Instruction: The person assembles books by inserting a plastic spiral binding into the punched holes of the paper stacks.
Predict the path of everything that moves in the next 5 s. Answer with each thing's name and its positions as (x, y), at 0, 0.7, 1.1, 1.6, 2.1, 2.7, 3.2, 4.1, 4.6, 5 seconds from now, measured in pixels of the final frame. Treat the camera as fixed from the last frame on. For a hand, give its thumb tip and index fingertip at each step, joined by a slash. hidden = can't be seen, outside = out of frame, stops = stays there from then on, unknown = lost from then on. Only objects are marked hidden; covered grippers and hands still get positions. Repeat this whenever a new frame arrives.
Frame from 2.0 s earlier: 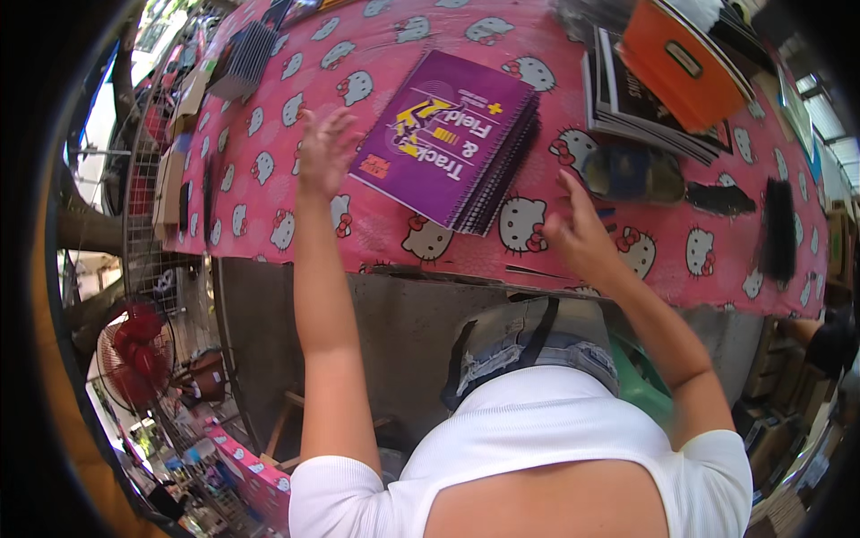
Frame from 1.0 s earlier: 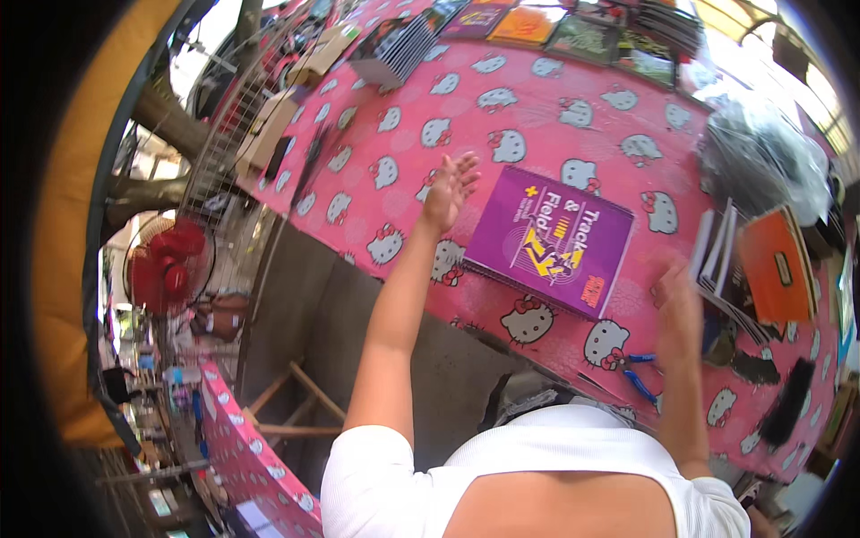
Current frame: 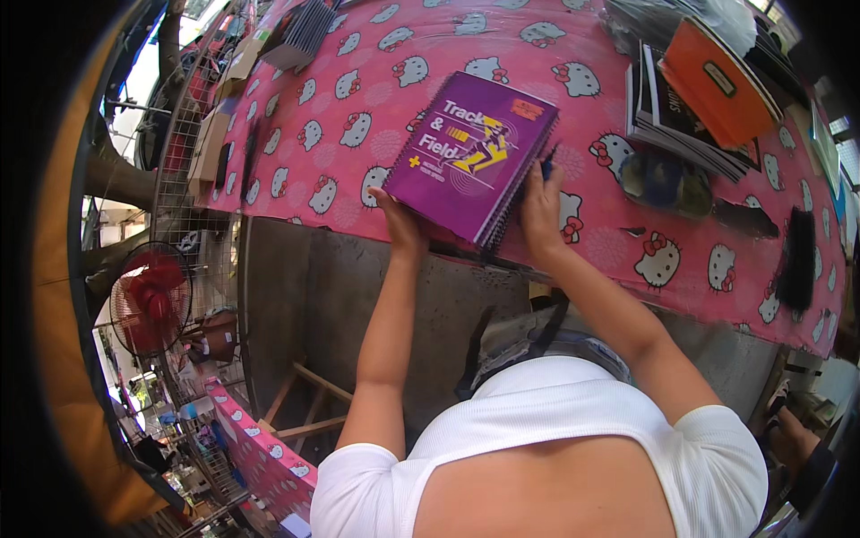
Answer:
stack of purple Track & Field notebooks: (473, 160) (461, 125) stops
blue-handled pliers: (548, 165) (535, 185) (522, 186) (518, 187) (524, 187) (531, 199) (526, 201) (535, 195) stops
left hand: (368, 185)/(412, 165) (493, 206)/(468, 201) (484, 201)/(470, 203) (484, 199)/(462, 199) (490, 202)/(467, 201) (483, 208)/(458, 204) (490, 210)/(467, 204) (486, 213)/(476, 207) stops
right hand: (535, 160)/(534, 162) (525, 202)/(528, 162) (518, 204)/(536, 168) (514, 205)/(534, 165) (521, 202)/(544, 170) (534, 222)/(556, 196) (526, 219)/(551, 199) (534, 208)/(559, 187) (529, 201)/(552, 172) (530, 201)/(549, 172)

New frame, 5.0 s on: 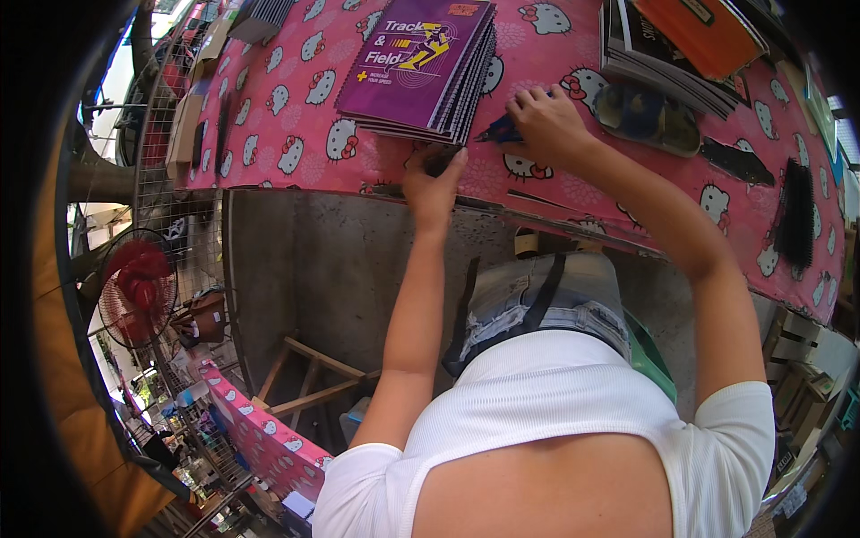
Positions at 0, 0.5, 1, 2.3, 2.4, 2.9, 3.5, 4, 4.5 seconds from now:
blue-handled pliers: (500, 130) (488, 133) (621, 161) (644, 173) (555, 158) (480, 132) (480, 130) (489, 124) (487, 132)
left hand: (460, 153)/(445, 150) (460, 154)/(440, 145) (557, 156)/(559, 154) (501, 28)/outside (480, 73)/(462, 21) (466, 73)/(464, 40) (463, 95)/(458, 44) (464, 101)/(464, 40) (459, 110)/(463, 34)
right hand: (496, 137)/(515, 107) (483, 137)/(506, 112) (631, 157)/(599, 186) (645, 184)/(641, 166) (560, 171)/(558, 140) (483, 144)/(480, 115) (481, 142)/(480, 109) (489, 137)/(487, 104) (491, 145)/(486, 113)

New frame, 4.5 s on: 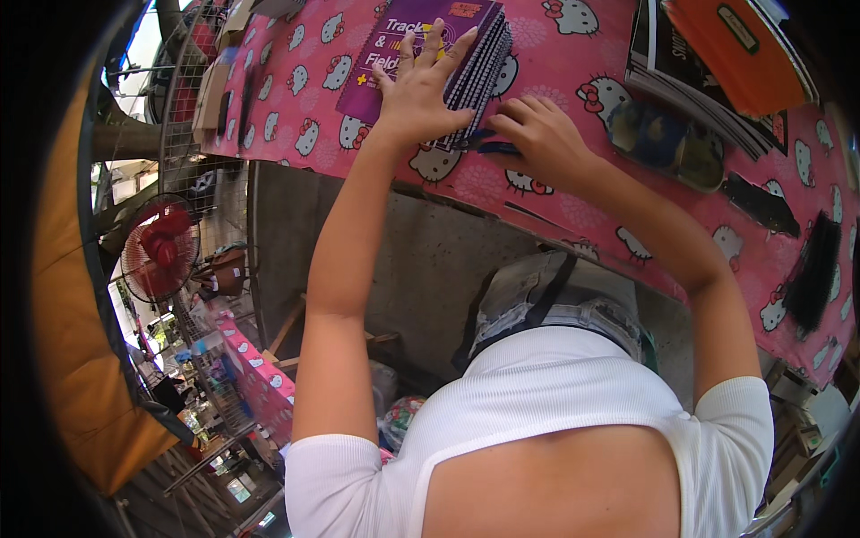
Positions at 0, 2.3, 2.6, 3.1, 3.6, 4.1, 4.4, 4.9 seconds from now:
blue-handled pliers: (492, 141) (507, 143) (501, 143) (505, 144) (502, 138) (500, 145) (531, 155) (547, 164)
left hand: (468, 113)/(473, 34) (482, 110)/(476, 21) (473, 108)/(473, 20) (475, 106)/(473, 20) (478, 104)/(477, 17) (479, 101)/(477, 18) (497, 92)/(483, 13) (401, 74)/(390, 44)
right hand: (494, 154)/(492, 122) (517, 157)/(511, 123) (502, 158)/(494, 123) (501, 159)/(513, 137) (493, 154)/(506, 136) (498, 158)/(500, 126) (492, 150)/(508, 136) (515, 78)/(519, 65)

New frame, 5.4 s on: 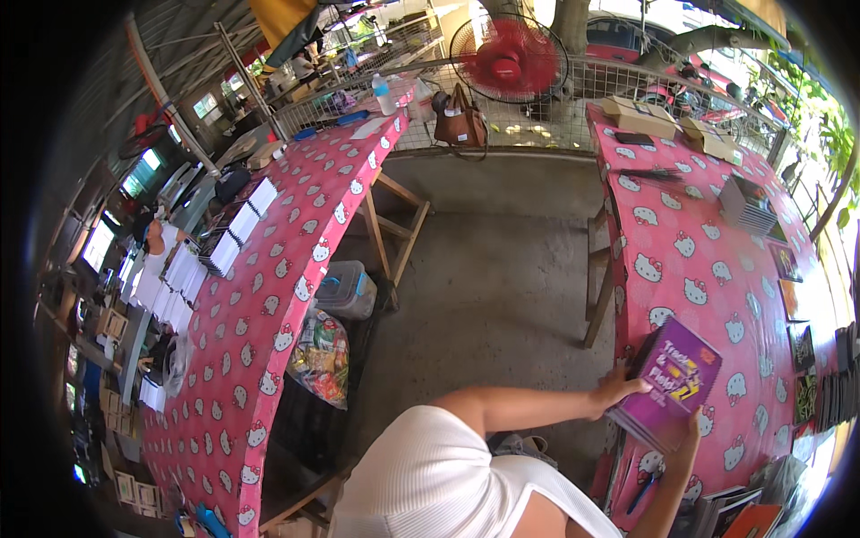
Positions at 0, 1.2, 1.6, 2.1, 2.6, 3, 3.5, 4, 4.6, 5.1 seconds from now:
stack of purple Track & Field notebooks: (668, 383) (690, 413) (683, 417) (609, 370) (580, 281) (661, 242) (757, 240) (769, 254) (768, 252) (783, 257)
stack of black notebooks with red basketball player cover: (747, 204) (747, 204) (747, 204) (747, 204) (747, 204) (747, 204) (747, 204) (747, 204) (748, 212) (767, 214)
left hand: (649, 387)/(649, 383) (641, 444)/(688, 351) (632, 449)/(680, 362) (607, 352)/(615, 341) (573, 276)/(576, 286) (652, 236)/(653, 239) (760, 235)/(761, 240) (750, 170)/(737, 174) (708, 217)/(720, 197) (742, 220)/(745, 207)
right hand: (699, 409)/(679, 399) (720, 428)/(702, 415) (707, 433)/(692, 418) (648, 363)/(633, 356) (606, 296)/(593, 302) (677, 264)/(671, 275) (769, 262)/(764, 268) (782, 265)/(777, 268) (741, 288)/(762, 295) (764, 283)/(777, 284)

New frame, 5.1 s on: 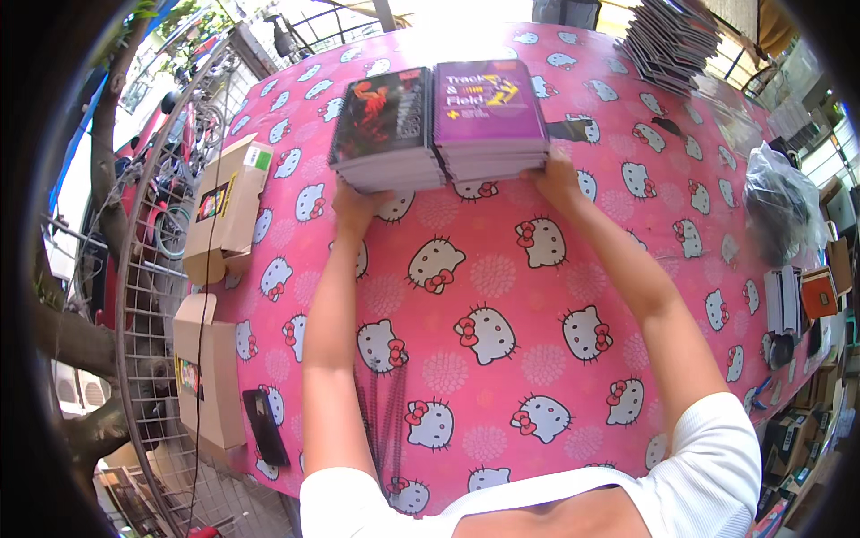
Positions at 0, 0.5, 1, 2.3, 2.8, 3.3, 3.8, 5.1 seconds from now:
stack of purple Track & Field notebooks: (489, 116) (480, 84) (469, 77) stops
blue-handled pliers: (761, 394) (761, 394) (761, 394) (796, 369) stops
stack of black notebooks with red basketball player cover: (387, 128) (389, 91) (388, 104) stops
orange book holder: (818, 293) (818, 293) (818, 293) (825, 310) (784, 367) (788, 390) stops
blue slide sandal: (782, 350) (782, 350) (782, 350) (813, 350) (828, 334) stops
black Jiujitsu Fighter notebook: hidden hidden hidden (815, 315) (815, 315) (821, 288) (808, 350) (800, 369)
left hand: (390, 193)/(355, 173) (387, 151)/(344, 144) (632, 450)/(644, 416) (815, 298)/(826, 279) (776, 372)/(784, 349) (807, 292)/(808, 273) (809, 359)/(813, 344) (802, 372)/(805, 366)
right hand: (520, 173)/(530, 143) (518, 137)/(534, 114) (728, 385)/(749, 372) (791, 359)/(795, 350) (800, 278)/(802, 268) (818, 289)/(825, 281) (800, 355)/(806, 348) (809, 370)/(813, 362)

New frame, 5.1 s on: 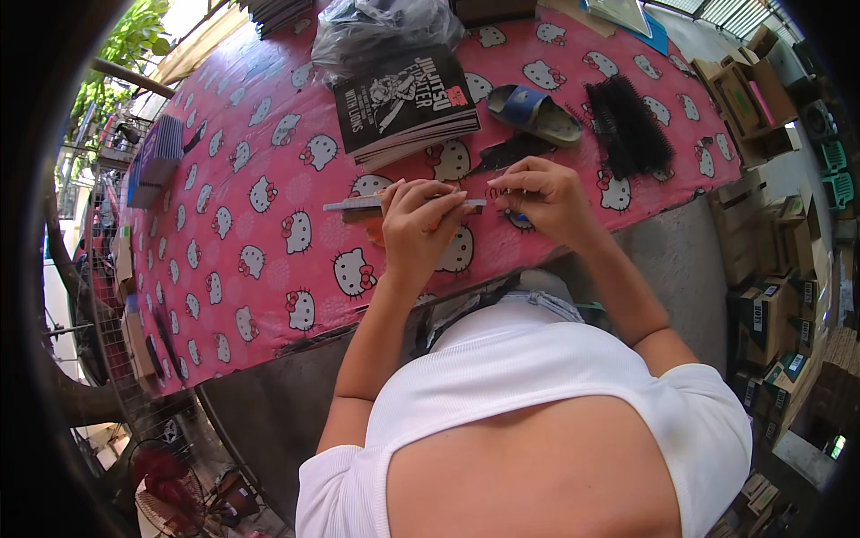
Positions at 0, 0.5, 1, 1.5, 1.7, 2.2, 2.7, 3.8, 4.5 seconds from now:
blue slide sandal: (535, 116) (535, 116) (535, 116) (535, 116) (535, 116) (535, 116) (522, 107) (509, 149) (420, 190)
black Jiujitsu Fighter notebook: (433, 204) (429, 209) (426, 202) (426, 211) (422, 210) (418, 209) (421, 224) (419, 222) (405, 208)
black plastic spiral coil: (499, 192) (489, 205) (486, 195) (495, 188) (496, 184) (500, 190) (492, 229) (485, 223) hidden
left hand: (465, 209)/(459, 197) (465, 221)/(462, 208) (452, 204)/(444, 188) (460, 206)/(451, 196) (456, 205)/(448, 196) (453, 209)/(446, 195) (462, 232)/(452, 220) (427, 229)/(408, 207) (419, 217)/(399, 203)
right hand: (502, 200)/(492, 182) (502, 213)/(488, 203) (482, 203)/(489, 192) (491, 195)/(491, 178) (485, 193)/(485, 171) (474, 197)/(470, 185) (531, 121)/(541, 109) (494, 187)/(478, 163) (412, 205)/(425, 115)

